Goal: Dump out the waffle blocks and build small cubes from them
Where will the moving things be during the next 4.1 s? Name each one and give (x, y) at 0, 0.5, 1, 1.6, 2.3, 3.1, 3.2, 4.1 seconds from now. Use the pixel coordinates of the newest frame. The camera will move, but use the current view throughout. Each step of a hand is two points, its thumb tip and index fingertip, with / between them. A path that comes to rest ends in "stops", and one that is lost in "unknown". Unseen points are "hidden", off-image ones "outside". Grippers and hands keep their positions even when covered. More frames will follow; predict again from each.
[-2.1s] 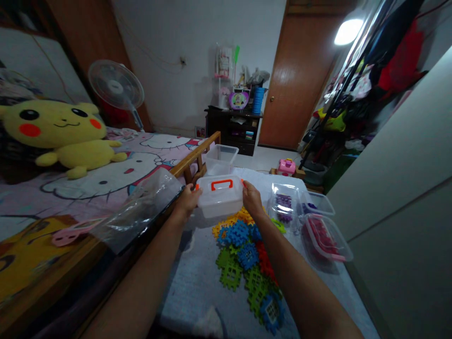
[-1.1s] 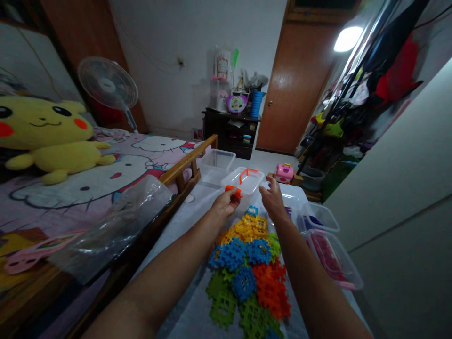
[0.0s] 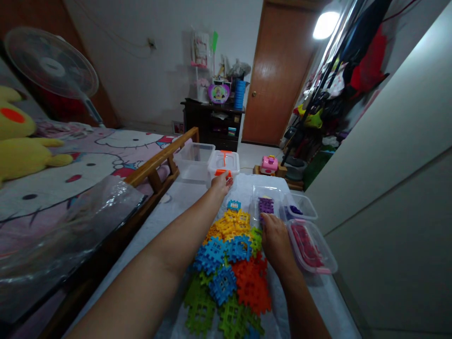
clear clamshell container: (266, 203) (266, 204) (266, 204) (266, 203) (266, 201) (261, 205) (263, 205) (233, 213)
bunch of purple waffle blocks: (266, 205) (266, 206) (266, 206) (266, 205) (266, 203) (267, 207) (267, 207) (237, 217)
left hand: (229, 173)/(227, 175) (219, 178)/(217, 176) (216, 176)/(212, 162) (212, 174)/(210, 166) (216, 175)/(214, 166) (235, 208)/(230, 202) (220, 213)/(216, 202) (183, 225)/(181, 213)
right hand: (267, 226)/(258, 215) (263, 226)/(256, 222) (262, 226)/(255, 222) (261, 226)/(255, 221) (257, 219)/(251, 215) (252, 234)/(245, 228) (256, 231)/(252, 221) (259, 228)/(254, 227)

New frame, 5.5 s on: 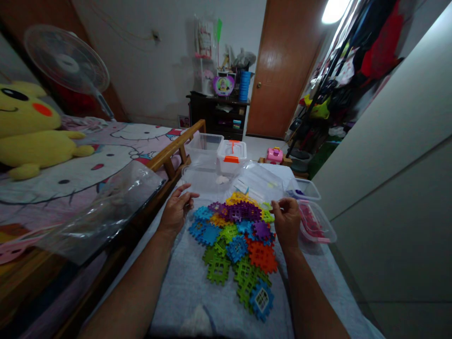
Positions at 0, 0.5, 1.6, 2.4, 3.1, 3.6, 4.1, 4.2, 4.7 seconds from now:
clear clamshell container: (247, 186) (247, 199) (251, 193) (261, 177) (255, 168) stops
left hand: (193, 194)/(191, 185) (219, 186)/(219, 179) (214, 181)/(214, 181) (212, 196)/(211, 193) stops
right hand: (274, 201)/(279, 205) (276, 200)/(276, 196) (275, 196)/(279, 199) (265, 173)/(268, 177) (255, 170)/(257, 171) (254, 167)/(257, 168) unknown

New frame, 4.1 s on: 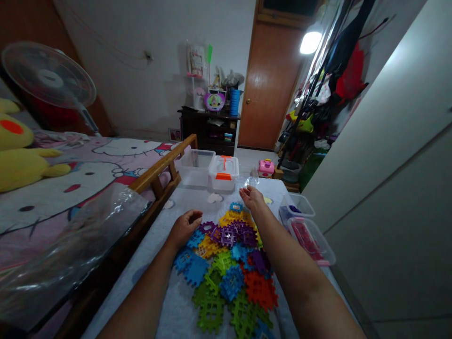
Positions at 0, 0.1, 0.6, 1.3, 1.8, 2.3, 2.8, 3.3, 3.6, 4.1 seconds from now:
clear food container with pink clips: (310, 243) (310, 243) (310, 243) (299, 243) (286, 239) (250, 256) (250, 250) stops
clear food container lid: (311, 240) (311, 240) (311, 240) (301, 239) (287, 235) (250, 250) (250, 245) stops
bunch of red waffle blocks: (306, 241) (306, 241) (306, 241) (299, 242) (284, 237) (248, 253) (250, 249) stops
left hand: (204, 219)/(203, 215) (204, 219)/(203, 216) (205, 220)/(203, 216) (216, 216)/(216, 209) (269, 221)/(266, 215) (233, 230)/(229, 232) (228, 230)/(229, 235) (225, 230)/(229, 235) stops

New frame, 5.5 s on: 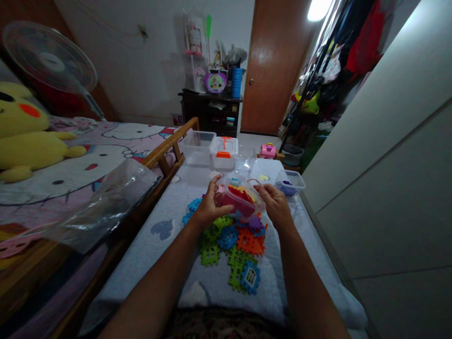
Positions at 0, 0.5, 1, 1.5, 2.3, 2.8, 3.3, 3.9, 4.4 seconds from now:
clear food container with pink clips: (233, 200) (221, 201) (203, 188) (216, 200) (223, 200) (229, 201) (232, 194) stops
clear food container lid: (244, 192) (246, 197) (247, 195) (242, 195) (232, 194) (233, 194) (233, 189) stops
bunch of red waffle blocks: (236, 202) (223, 203) (228, 213) stops
left hand: (234, 207)/(221, 177) (226, 185)/(221, 184) (203, 168)/(199, 169) (205, 185)/(205, 176) (206, 192)/(215, 178) (222, 195)/(222, 178) (223, 186)/(216, 175) (227, 192)/(220, 181) (227, 190)/(220, 180)
right hand: (258, 188)/(253, 192) (251, 194)/(248, 199) (252, 195)/(250, 201) (249, 190)/(244, 194) (237, 199)/(239, 186) (241, 198)/(241, 184) (249, 195)/(259, 182) (248, 197)/(254, 183) (246, 195)/(253, 180)

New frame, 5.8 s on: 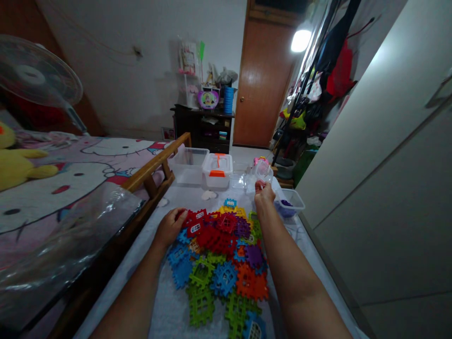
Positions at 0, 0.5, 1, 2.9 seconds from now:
left hand: (187, 211)/(188, 210) (188, 212)/(188, 212) (189, 213)/(189, 212) (215, 229)/(212, 217)
right hand: (265, 179)/(267, 182) (270, 170)/(269, 172) unknown

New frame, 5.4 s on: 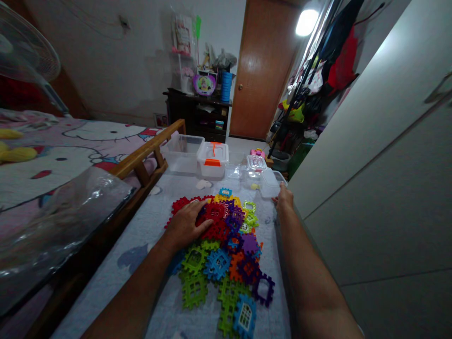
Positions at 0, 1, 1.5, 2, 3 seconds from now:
bunch of red waffle blocks: (213, 220) (213, 220) (213, 220) (211, 221) (230, 211)
left hand: (212, 220)/(209, 203) (211, 220)/(208, 208) (211, 223)/(206, 208) (212, 238)/(210, 212) (227, 235)/(231, 220)

